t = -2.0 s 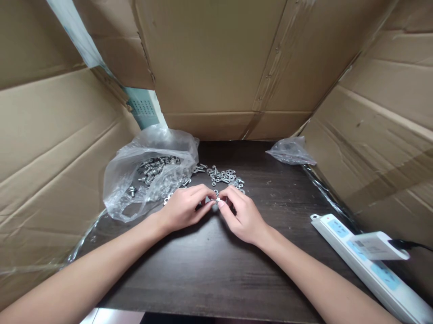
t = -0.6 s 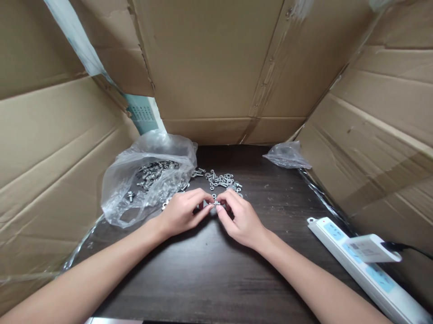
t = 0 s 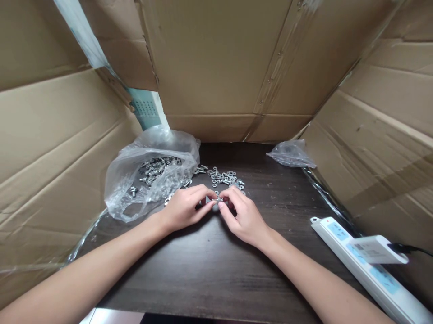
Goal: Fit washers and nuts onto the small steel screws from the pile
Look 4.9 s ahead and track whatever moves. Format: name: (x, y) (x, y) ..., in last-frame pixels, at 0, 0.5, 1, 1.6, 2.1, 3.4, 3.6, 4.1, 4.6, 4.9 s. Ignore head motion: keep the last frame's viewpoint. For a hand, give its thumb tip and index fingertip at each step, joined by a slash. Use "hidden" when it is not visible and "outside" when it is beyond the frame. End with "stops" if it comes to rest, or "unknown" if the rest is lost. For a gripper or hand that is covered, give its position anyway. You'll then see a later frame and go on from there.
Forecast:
right hand: (221, 203)/(219, 203) (221, 202)/(219, 203) (221, 203)/(219, 202) (221, 203)/(219, 202) (222, 201)/(219, 206) (220, 204)/(220, 210) (221, 203)/(221, 212) (219, 206)/(222, 213) (220, 204)/(226, 216) (221, 205)/(219, 207)

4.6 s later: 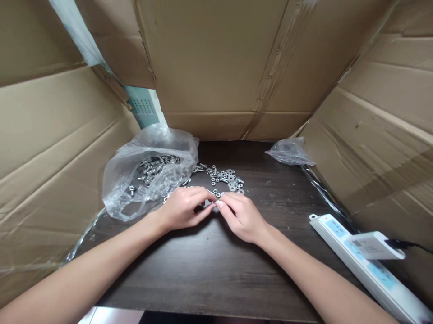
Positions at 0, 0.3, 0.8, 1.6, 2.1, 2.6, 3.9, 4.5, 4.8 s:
right hand: (219, 202)/(225, 214) (220, 203)/(219, 205) (220, 203)/(219, 207) (219, 204)/(219, 206) (219, 202)/(220, 211) (219, 203)/(219, 209) stops

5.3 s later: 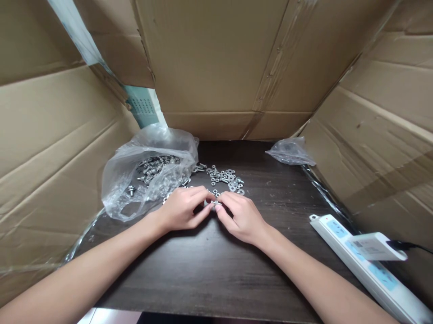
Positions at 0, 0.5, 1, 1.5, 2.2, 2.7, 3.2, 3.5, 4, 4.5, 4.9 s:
right hand: (217, 205)/(220, 213) (219, 204)/(219, 210) (216, 206)/(219, 214) (218, 204)/(222, 215) (220, 202)/(221, 212) (221, 201)/(219, 207) (221, 202)/(218, 204) (221, 201)/(218, 204) (222, 199)/(220, 206) stops

